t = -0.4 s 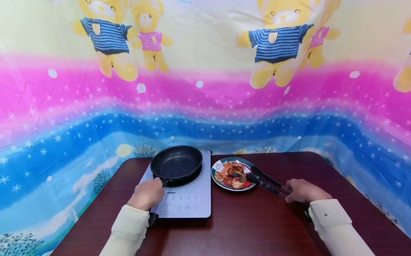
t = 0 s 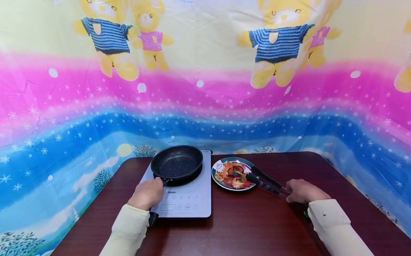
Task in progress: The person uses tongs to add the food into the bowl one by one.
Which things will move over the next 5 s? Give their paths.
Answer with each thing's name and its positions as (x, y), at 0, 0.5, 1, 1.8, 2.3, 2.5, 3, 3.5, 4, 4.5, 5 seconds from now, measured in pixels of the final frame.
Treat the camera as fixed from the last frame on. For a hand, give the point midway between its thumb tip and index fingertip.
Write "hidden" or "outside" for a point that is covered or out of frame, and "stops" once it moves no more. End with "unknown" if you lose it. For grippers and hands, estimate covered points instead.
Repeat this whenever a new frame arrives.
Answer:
black kitchen tongs: (266, 182) (268, 167) (246, 173) (235, 175) (235, 175) (234, 176) (237, 175) (239, 172) (242, 168) (232, 163) (212, 164)
curled orange shrimp: (227, 169) (227, 169) (227, 169) (227, 169) (227, 169) (227, 169) (226, 170) (227, 168) (227, 162) (212, 154) (193, 158)
right hand: (289, 198) (285, 185) (264, 186) (249, 184) (243, 189) (241, 190) (246, 188) (251, 185) (253, 177) (242, 171) (223, 173)

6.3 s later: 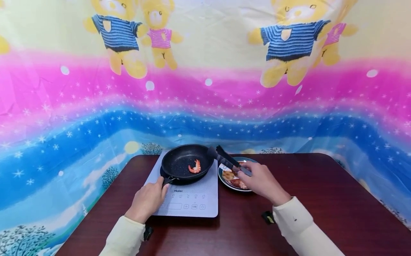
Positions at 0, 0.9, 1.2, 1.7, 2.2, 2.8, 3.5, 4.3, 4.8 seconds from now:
black kitchen tongs: (228, 161) (260, 163) (256, 167) (256, 168) (256, 168) (258, 164) (259, 162) (253, 154) (234, 156)
orange shrimp piece: (229, 168) (229, 168) (229, 168) (229, 168) (229, 168) (229, 168) (243, 162) (237, 153) (214, 154)
right hand: (241, 172) (273, 172) (271, 174) (271, 175) (270, 176) (272, 172) (274, 169) (270, 162) (252, 166)

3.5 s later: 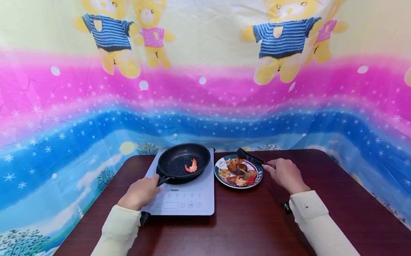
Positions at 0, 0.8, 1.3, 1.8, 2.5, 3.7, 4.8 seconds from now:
black kitchen tongs: (254, 159) (247, 152) (229, 154) (213, 160) (210, 162) (208, 164) (234, 161)
orange shrimp piece: (237, 160) (231, 151) (208, 152) (196, 163) (196, 166) stops
right hand: (268, 165) (264, 159) (247, 163) (229, 167) (224, 168) (222, 170) (250, 170)

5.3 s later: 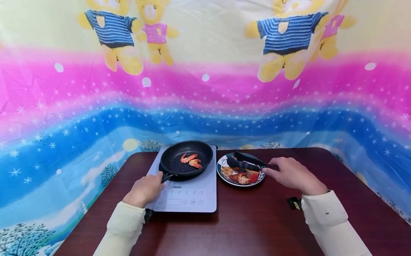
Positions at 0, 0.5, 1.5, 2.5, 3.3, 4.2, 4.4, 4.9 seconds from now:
black kitchen tongs: (249, 162) (255, 168) (255, 168) (257, 168) (259, 167) (259, 171) (260, 170) (255, 161)
dark shellfish piece: (245, 171) (245, 171) (245, 171) (245, 171) (245, 171) (248, 171) (248, 170) (243, 159)
right hand: (268, 169) (275, 174) (271, 179) (273, 176) (275, 177) (275, 180) (275, 178) (270, 169)

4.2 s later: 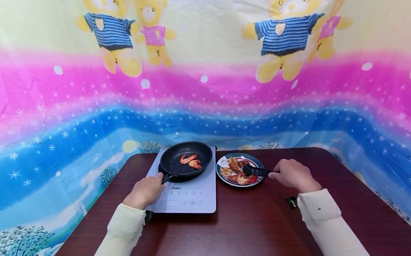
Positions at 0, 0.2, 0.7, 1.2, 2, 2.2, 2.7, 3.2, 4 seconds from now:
black kitchen tongs: (258, 171) (258, 170) (254, 161) (239, 156) (197, 162) (195, 163) (196, 164) (196, 163) (227, 149)
dark shellfish piece: (247, 171) (247, 170) (242, 159) (225, 152) (185, 163) (185, 164) (187, 168) stops
right hand: (274, 179) (273, 177) (268, 169) (253, 165) (212, 169) (210, 170) (208, 171) (209, 172) (243, 165)

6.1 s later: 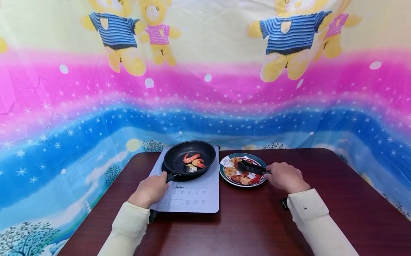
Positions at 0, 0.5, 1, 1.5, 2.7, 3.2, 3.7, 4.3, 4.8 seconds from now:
black kitchen tongs: (255, 168) (260, 164) (254, 166) (252, 169) (247, 158) (216, 156) (194, 163) stops
reddish-brown seafood piece: (239, 167) (239, 167) (239, 167) (240, 167) (229, 151) (197, 148) (177, 158) (176, 165) (177, 165)
right hand: (268, 175) (273, 171) (269, 172) (266, 175) (261, 165) (231, 164) (207, 168) (201, 171) (204, 169)

